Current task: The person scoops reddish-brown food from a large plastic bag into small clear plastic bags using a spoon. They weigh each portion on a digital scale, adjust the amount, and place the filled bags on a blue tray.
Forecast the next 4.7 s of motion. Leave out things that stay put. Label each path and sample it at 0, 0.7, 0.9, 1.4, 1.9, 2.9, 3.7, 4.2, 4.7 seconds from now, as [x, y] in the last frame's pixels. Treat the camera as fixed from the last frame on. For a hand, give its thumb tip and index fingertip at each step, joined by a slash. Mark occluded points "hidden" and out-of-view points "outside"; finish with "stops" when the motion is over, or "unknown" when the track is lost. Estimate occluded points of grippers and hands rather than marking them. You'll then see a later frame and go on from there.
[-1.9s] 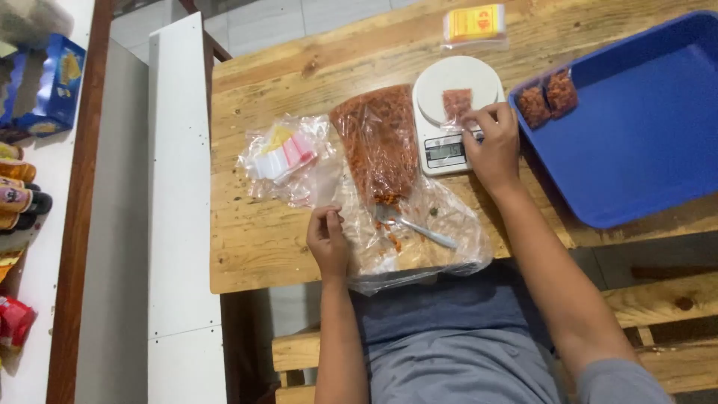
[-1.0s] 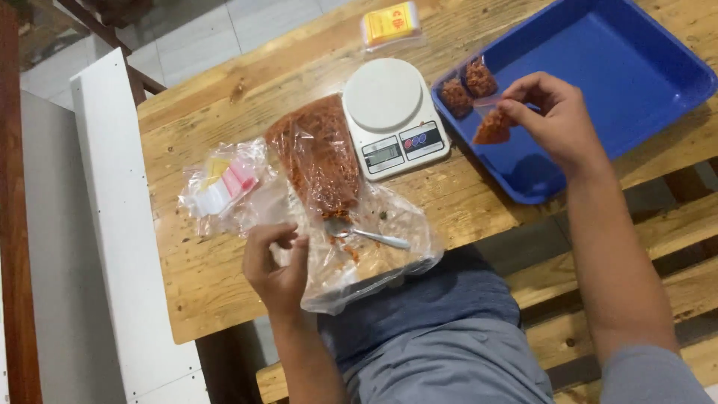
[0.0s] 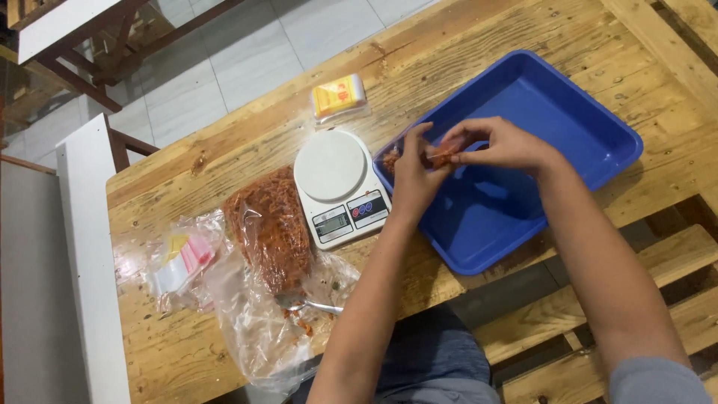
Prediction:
small filled clear bag of reddish food: [441, 155] [444, 130] stops
metal spoon: [312, 304] [312, 304] [312, 304] [312, 304] [312, 304] hidden [308, 309] [316, 303] [316, 290]
left hand: [455, 162]/[431, 126] [424, 138]/[420, 121] [415, 138]/[413, 129] [405, 175]/[404, 161] [260, 294]/[250, 285] [187, 353]/[177, 351] [270, 328]/[250, 317] [259, 324]/[236, 319] [257, 329]/[231, 318]
right hand: [450, 161]/[442, 144] [446, 124]/[437, 119] [442, 123]/[438, 107] [468, 131]/[465, 112] [282, 272]/[268, 262] [206, 356]/[198, 336] [301, 330]/[293, 309] [323, 325]/[317, 308] [321, 289]/[320, 276]

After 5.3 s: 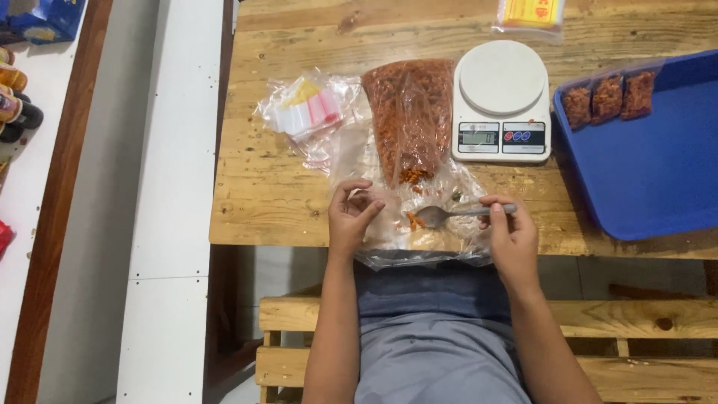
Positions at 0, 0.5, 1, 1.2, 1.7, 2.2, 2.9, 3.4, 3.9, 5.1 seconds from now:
metal spoon: [463, 213] [444, 214] [439, 217] [425, 219] [425, 213] [461, 200] [463, 205] [458, 212] [437, 212] [443, 196]
small clear plastic zip bag: [379, 203] [375, 205] [376, 206] [376, 207] [373, 207] [384, 208] [388, 209] [391, 210] stops
left hand: [385, 202]/[366, 186] [376, 193]/[372, 183] [370, 191]/[376, 184] [369, 191]/[377, 185] [361, 190]/[371, 183] [408, 224]/[387, 180] [400, 213]/[395, 181] [398, 210]/[397, 188] [401, 211]/[398, 186] [411, 226]/[402, 187]
right hand: [497, 202]/[484, 201] [476, 204]/[463, 206] [467, 210]/[458, 208] [444, 215]/[438, 211] [452, 209]/[446, 206] [499, 199]/[485, 195] [502, 201]/[488, 199] [490, 206]/[478, 203] [452, 209]/[444, 202] [464, 192]/[454, 186]

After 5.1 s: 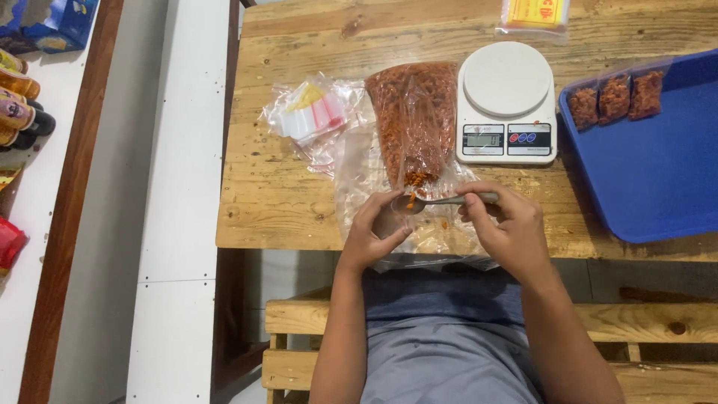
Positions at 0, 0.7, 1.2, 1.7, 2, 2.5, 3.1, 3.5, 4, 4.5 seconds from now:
metal spoon: [447, 201] [442, 213] [448, 215] [449, 212] [440, 217] [462, 193] [471, 199] [479, 203] [450, 218] [432, 217]
right hand: [467, 197]/[458, 191] [457, 210]/[448, 207] [468, 215]/[460, 212] [469, 216]/[458, 211] [450, 216]/[442, 211] [487, 199]/[476, 196] [505, 201]/[498, 199] [523, 202]/[515, 200] [478, 216]/[468, 216] [450, 219]/[436, 213]

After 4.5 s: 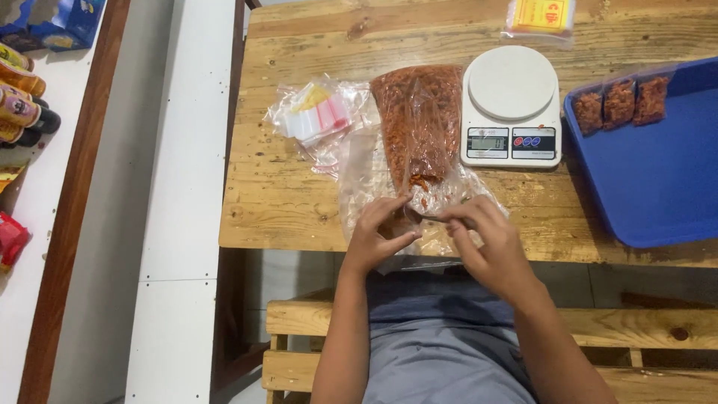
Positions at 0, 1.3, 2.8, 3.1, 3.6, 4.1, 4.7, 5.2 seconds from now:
metal spoon: [438, 219] [467, 200] [441, 223] [432, 222] [458, 197] [448, 196] [479, 208] [442, 227]
right hand: [455, 221]/[441, 215] [500, 199]/[486, 198] [461, 225]/[449, 220] [448, 229]/[433, 223] [484, 205]/[474, 199] [468, 205]/[458, 201] [519, 207]/[506, 205] [462, 232]/[450, 228]

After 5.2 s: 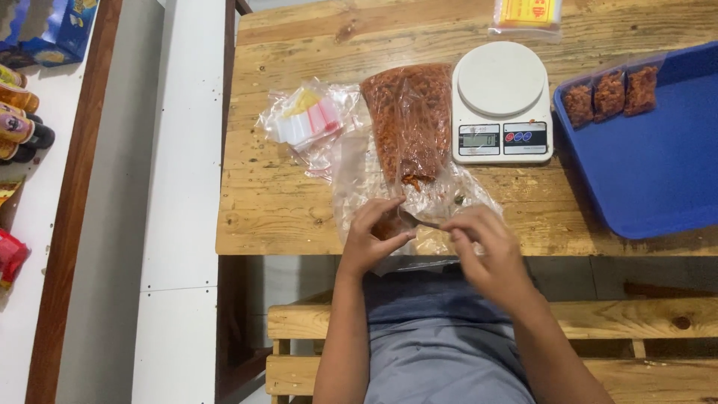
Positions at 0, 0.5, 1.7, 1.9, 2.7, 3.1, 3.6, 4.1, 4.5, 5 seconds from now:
metal spoon: [434, 226] [451, 212] [471, 200] [470, 205] [420, 217] [445, 213] [442, 192] [438, 196] [434, 205] [459, 208]
right hand: [454, 230]/[442, 226] [484, 225]/[471, 219] [510, 195]/[498, 195] [514, 199]/[501, 201] [431, 211]/[419, 211] [471, 212]/[456, 210] [463, 205]/[448, 199] [457, 207]/[440, 204] [457, 214]/[439, 210] [481, 207]/[467, 206]

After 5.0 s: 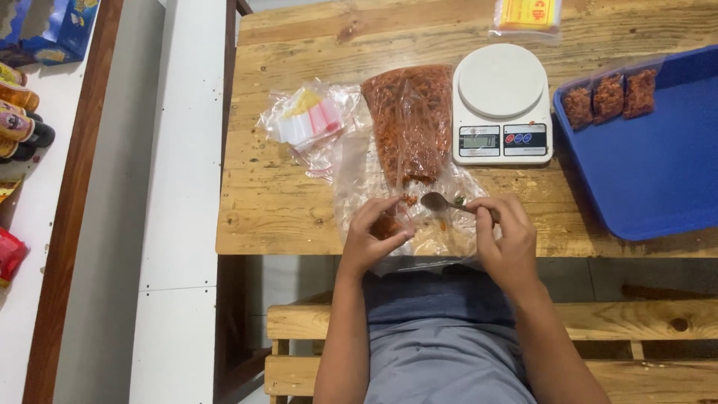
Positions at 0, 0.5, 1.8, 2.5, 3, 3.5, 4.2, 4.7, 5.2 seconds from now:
metal spoon: [460, 208] [451, 205] [435, 220] [438, 196] [459, 197] [453, 194] [457, 192] [447, 201] [443, 205]
right hand: [481, 207]/[468, 205] [486, 203]/[470, 204] [453, 219]/[439, 217] [453, 205]/[440, 194] [481, 202]/[469, 197] [477, 195]/[465, 194] [493, 190]/[477, 187] [471, 201]/[459, 199] [472, 202]/[458, 201]

